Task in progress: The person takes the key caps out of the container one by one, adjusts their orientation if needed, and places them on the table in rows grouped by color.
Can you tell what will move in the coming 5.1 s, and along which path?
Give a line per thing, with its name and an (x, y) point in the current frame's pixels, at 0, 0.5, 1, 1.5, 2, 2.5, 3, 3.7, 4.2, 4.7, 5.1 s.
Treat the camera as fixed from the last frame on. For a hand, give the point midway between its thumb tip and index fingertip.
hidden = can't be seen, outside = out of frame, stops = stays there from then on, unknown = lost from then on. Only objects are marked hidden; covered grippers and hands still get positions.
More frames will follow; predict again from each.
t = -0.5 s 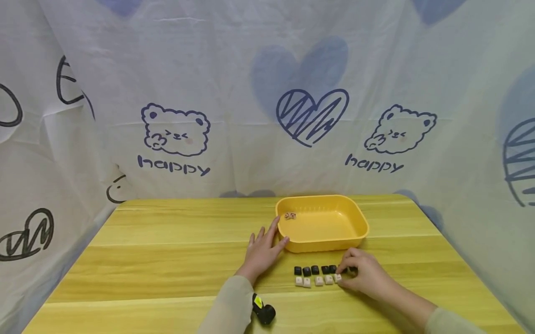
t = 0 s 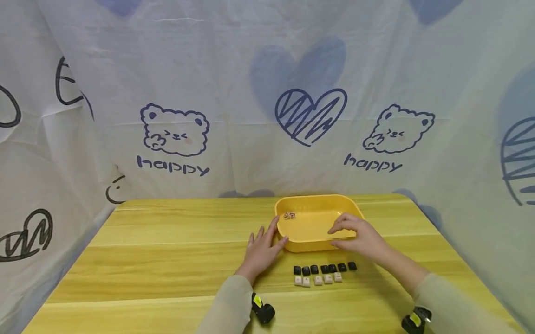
pale pink key cap: (292, 215) (292, 215) (294, 220) (303, 224) (325, 232) (347, 262) (348, 275) stops
right hand: (324, 236) (293, 217) (290, 220) (297, 221) (317, 233) (341, 259) (341, 269) (335, 254) (297, 217) (283, 215) (285, 222)

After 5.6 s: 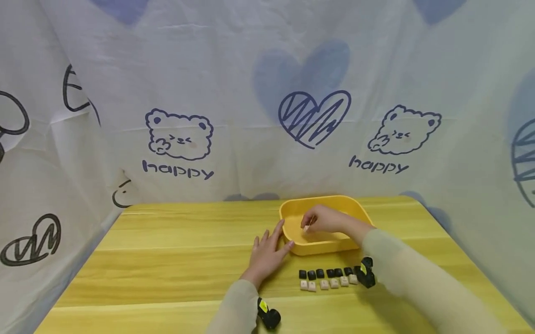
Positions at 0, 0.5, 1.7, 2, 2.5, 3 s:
pale pink key cap: (306, 228) (330, 235) (365, 277) stops
right hand: (301, 227) (324, 231) (358, 271) (357, 274) (356, 274) (347, 273)

